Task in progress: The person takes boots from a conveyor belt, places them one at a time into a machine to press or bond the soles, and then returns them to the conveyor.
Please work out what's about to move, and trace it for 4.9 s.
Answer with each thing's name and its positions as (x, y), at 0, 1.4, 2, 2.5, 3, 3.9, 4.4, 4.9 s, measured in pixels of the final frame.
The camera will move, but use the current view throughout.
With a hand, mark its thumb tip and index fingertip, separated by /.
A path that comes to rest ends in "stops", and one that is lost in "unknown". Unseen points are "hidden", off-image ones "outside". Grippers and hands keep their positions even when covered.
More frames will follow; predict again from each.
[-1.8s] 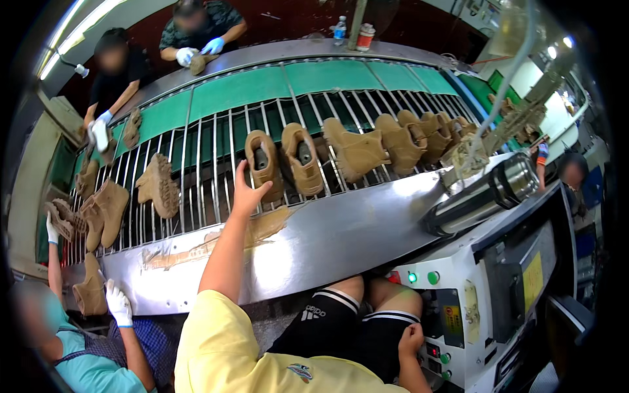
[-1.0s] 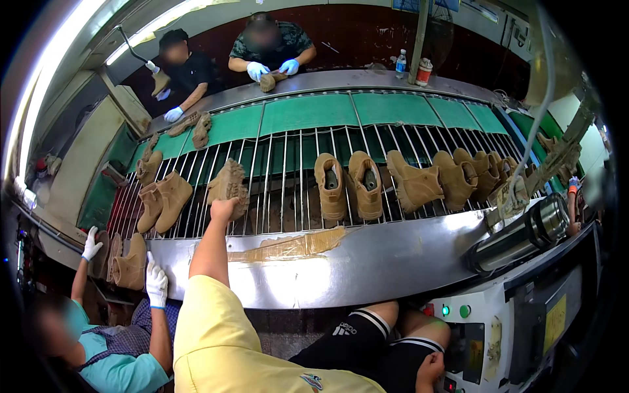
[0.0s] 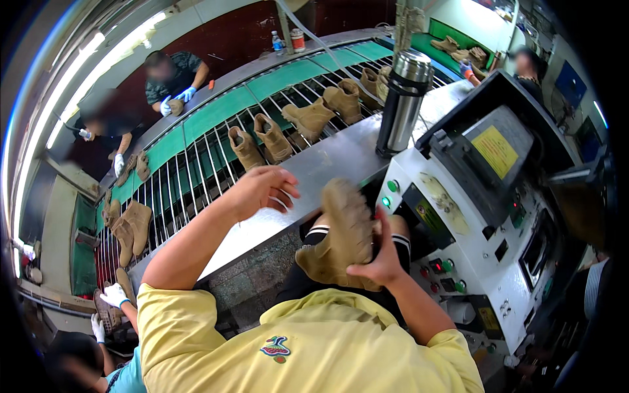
tan suede boot: (339, 241) (498, 280) (552, 249) (543, 250) (545, 251) hidden hidden hidden
tan suede boot: hidden hidden (538, 174) (538, 174) (538, 174) (493, 156) (498, 165) (456, 172)
left hand: (284, 172)/(294, 185) (419, 257)/(421, 254) (284, 205)/(283, 213) (288, 207)/(287, 214) (438, 299)/(438, 297) (255, 223)/(256, 224) (263, 228)/(262, 229) (362, 233)/(368, 218)
right hand: (349, 270)/(378, 208) (492, 306)/(535, 275) (559, 235)/(574, 232) (544, 239)/(557, 242) (501, 352)/(499, 354) (488, 153)/(514, 155) (508, 152)/(514, 155) (482, 205)/(493, 183)

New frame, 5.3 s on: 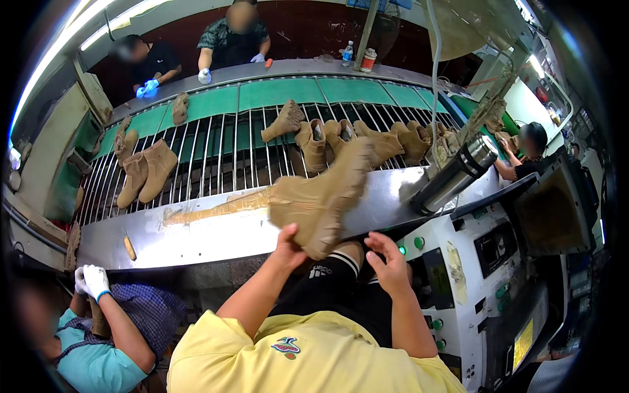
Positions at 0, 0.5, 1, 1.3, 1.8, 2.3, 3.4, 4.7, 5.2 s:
tan suede boot: (320, 199) (230, 155) (254, 153) stops
tan suede boot: (283, 120) (283, 120) (283, 120) (293, 113) (284, 121) (278, 183) (425, 276) (505, 254) (496, 248)
left hand: (295, 223)/(313, 209) (239, 161)/(231, 156) (271, 158)/(267, 143) (292, 138)/(297, 117) (285, 106)/(278, 102) (236, 205)/(257, 192) (393, 281)/(397, 273) (340, 217)/(334, 222) (339, 217)/(333, 221)
right hand: (371, 255)/(376, 235) (391, 306)/(395, 305) (392, 305)/(396, 305) (391, 307)/(396, 307) (390, 306)/(393, 307) (359, 266)/(363, 259) (437, 298)/(457, 266) (517, 235)/(533, 250) (501, 236)/(517, 243)

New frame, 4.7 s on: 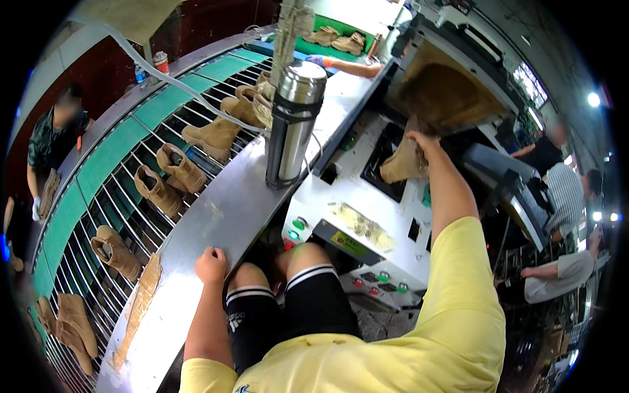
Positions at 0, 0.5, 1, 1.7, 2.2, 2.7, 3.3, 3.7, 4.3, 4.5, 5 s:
tan suede boot: hidden (471, 217) (471, 217) (469, 215) (480, 218) (471, 267) (207, 265) (138, 225) (150, 205) (155, 193) (155, 193)
tan suede boot: (116, 253) (116, 253) (116, 253) (116, 253) (116, 253) (116, 253) (116, 253) (116, 253) (125, 236) (131, 224) (131, 224)
tan suede boot: (407, 155) (394, 157) stops
left hand: (216, 249)/(215, 256) (215, 250)/(213, 257) (234, 254)/(229, 251) (259, 250)/(267, 250) (267, 267)/(271, 269) (305, 275)/(305, 273) (170, 314)/(175, 280) (127, 239)/(119, 233) (147, 236)/(141, 235) (166, 287)/(166, 285) (168, 300)/(169, 299)
right hand: (409, 134)/(437, 135) (391, 146)/(414, 140) (391, 178)/(403, 159) (463, 224)/(481, 215) (472, 236)/(492, 229) (448, 280)/(460, 270) (248, 303)/(249, 288) (301, 286)/(301, 282) (307, 275)/(308, 276) stops

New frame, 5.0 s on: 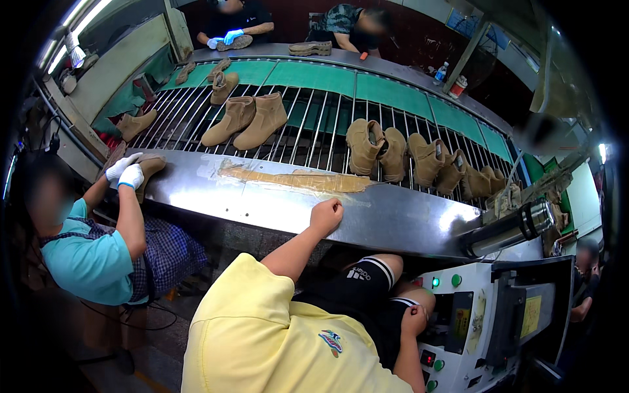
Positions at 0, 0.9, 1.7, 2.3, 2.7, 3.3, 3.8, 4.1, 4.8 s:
tan suede boot: (520, 314) (520, 314) (520, 314) (520, 314) (520, 314) (520, 314) (520, 314) (520, 313) (534, 320)
right hand: (413, 308)/(413, 310) (414, 314)/(413, 316) (413, 317)/(412, 319) (410, 318)/(410, 320) (410, 321)/(410, 322) (410, 319)/(411, 321) (412, 316)/(415, 315) (504, 316)/(516, 316) (544, 325)/(548, 331)

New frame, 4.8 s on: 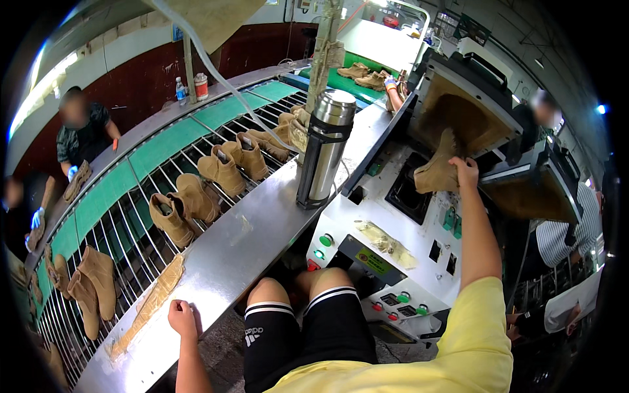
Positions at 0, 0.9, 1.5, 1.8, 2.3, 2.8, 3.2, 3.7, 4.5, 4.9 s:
tan suede boot: (439, 165) (184, 279) (136, 255) (143, 244) (140, 231) (140, 229) (157, 222) stops
tan suede boot: hidden hidden hidden hidden hidden hidden (68, 320) (68, 320) (67, 321) (75, 331)
left hand: (184, 304)/(186, 305) (170, 312)/(174, 296) (137, 253)/(126, 260) (150, 249)/(137, 249) (148, 238)/(134, 242) (152, 234)/(139, 240) (184, 308)/(185, 306) (135, 312)/(133, 310) (81, 338)/(74, 347) (81, 345)/(75, 347)
right hand: (453, 161)/(463, 159) (317, 317)/(315, 307) (320, 314)/(324, 314) (321, 314)/(325, 314) (325, 313)/(329, 313) (323, 312)/(327, 312) (326, 310)/(328, 310) (239, 314)/(236, 311) (176, 350)/(169, 344) (171, 350)/(165, 342)

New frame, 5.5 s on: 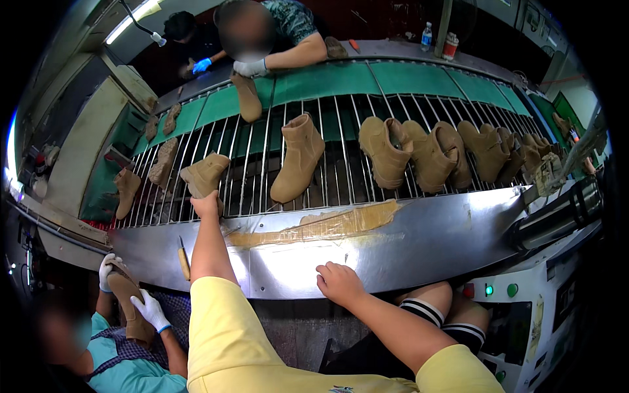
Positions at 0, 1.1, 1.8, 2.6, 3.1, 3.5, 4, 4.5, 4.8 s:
tan suede boot: (204, 179) (450, 352) (474, 392) outside hidden hidden hidden hidden hidden
left hand: (216, 190)/(195, 195) (388, 340)/(400, 312) (494, 337)/(494, 331) (477, 373)/(483, 368) (482, 385)/(498, 373) (458, 294)/(458, 295) (460, 298)/(462, 299) (469, 350)/(469, 348) (475, 388)/(474, 388)
right hand: (320, 278)/(321, 273) (500, 333)/(490, 324) (481, 379)/(473, 368) outside/(524, 378) unknown

